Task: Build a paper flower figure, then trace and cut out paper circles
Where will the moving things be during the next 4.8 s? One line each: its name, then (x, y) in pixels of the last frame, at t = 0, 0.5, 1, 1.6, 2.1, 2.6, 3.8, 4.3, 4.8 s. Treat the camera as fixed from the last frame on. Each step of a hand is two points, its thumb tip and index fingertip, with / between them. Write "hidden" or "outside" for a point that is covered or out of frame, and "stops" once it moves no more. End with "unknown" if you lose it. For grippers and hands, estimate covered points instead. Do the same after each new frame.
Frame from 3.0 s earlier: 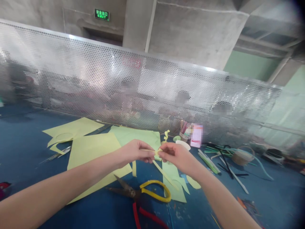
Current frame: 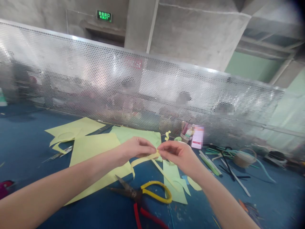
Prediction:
narrow yellow paper strip: (149, 158) (148, 160) (148, 160) (152, 159) (168, 158) (162, 162) (165, 156) (163, 139) (150, 157)
left hand: (156, 150)/(156, 154) (159, 150)/(157, 151) (159, 150)/(158, 151) (155, 142)/(154, 144) (157, 143)/(158, 144) (158, 148)/(157, 147) (157, 147)/(157, 148) (158, 147)/(157, 146) (156, 144)/(155, 146)
right hand: (160, 152)/(157, 150) (160, 152)/(157, 150) (159, 150)/(159, 154) (159, 149)/(157, 148) (159, 145)/(163, 142) (159, 147)/(160, 145) (160, 150)/(157, 144) (159, 147)/(158, 148) (157, 153)/(155, 149)

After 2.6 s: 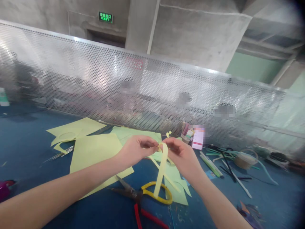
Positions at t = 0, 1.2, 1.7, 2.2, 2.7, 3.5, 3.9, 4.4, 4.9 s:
narrow yellow paper strip: (163, 162) (166, 156) (164, 140) (151, 157) (176, 163) (155, 169) (166, 161) (147, 157) (167, 159)
left hand: (159, 149)/(158, 148) (158, 147)/(158, 149) (160, 148)/(158, 146) (157, 145)/(156, 147) (157, 150)/(156, 146) (158, 151)/(157, 147) (160, 151)/(156, 144) (158, 150)/(154, 140) (161, 153)/(158, 148)
right hand: (161, 147)/(161, 146) (162, 150)/(158, 145) (160, 148)/(160, 149) (158, 154)/(156, 150) (159, 150)/(159, 148) (159, 149)/(159, 149) (161, 148)/(164, 146) (161, 149)/(162, 143) (160, 149)/(159, 147)

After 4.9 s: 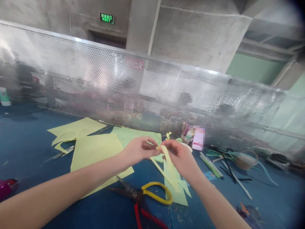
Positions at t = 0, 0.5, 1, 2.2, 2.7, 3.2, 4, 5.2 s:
narrow yellow paper strip: (168, 159) (166, 162) (172, 154) (156, 160) (155, 163) (152, 164) (159, 168) (159, 136)
left hand: (161, 153)/(158, 148) (160, 152)/(160, 153) (160, 151)/(160, 151) (160, 153)/(160, 152) (159, 150)/(158, 151) (158, 145)/(155, 151) (157, 146)/(156, 152) (159, 147)/(159, 150)

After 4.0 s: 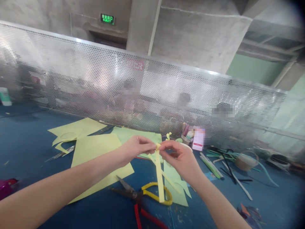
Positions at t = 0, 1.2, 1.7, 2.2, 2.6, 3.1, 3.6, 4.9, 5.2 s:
narrow yellow paper strip: (159, 169) (159, 136) (163, 133) (164, 134) (160, 149) (158, 159) (154, 154) (159, 141) (163, 139)
right hand: (161, 151)/(160, 150) (162, 146)/(163, 146) (161, 148)/(162, 150) (163, 147)/(165, 146) (163, 148)/(160, 148) (163, 147)/(161, 149) (161, 152)/(158, 151) (160, 148)/(160, 149) (162, 146)/(163, 146)

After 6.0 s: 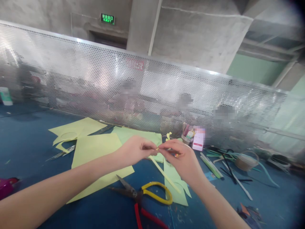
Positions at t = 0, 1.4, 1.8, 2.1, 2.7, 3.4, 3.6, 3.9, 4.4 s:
narrow yellow paper strip: (157, 149) (157, 145) (160, 144) (159, 143) (161, 146) (163, 143) (162, 143) (162, 147) (163, 148)
left hand: (158, 152)/(160, 155) (158, 146)/(156, 145) (158, 148)/(158, 144) (159, 146)/(159, 146) (162, 143)/(161, 141) (162, 147)/(166, 140) (162, 148)/(167, 139) (164, 155)/(165, 144) (164, 155)/(165, 146)
right hand: (161, 149)/(158, 149) (159, 149)/(159, 147) (160, 147)/(165, 143) (161, 148)/(162, 144) (168, 149)/(164, 148) (168, 145)/(167, 142) (167, 145)/(167, 141) (166, 147)/(167, 145) (167, 149)/(166, 144)

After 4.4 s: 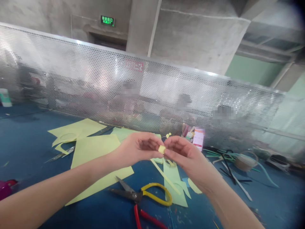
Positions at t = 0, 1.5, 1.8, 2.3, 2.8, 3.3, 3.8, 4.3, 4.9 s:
narrow yellow paper strip: (162, 149) (164, 150) (165, 151) (163, 150) (163, 151) (160, 149) (160, 146) stops
left hand: (163, 157)/(164, 147) (165, 158)/(164, 149) (166, 159)/(165, 151) (166, 158)/(164, 150) (164, 158)/(163, 150) (162, 154)/(164, 149) (159, 148)/(163, 144) (159, 143)/(157, 141) (161, 145)/(159, 144)

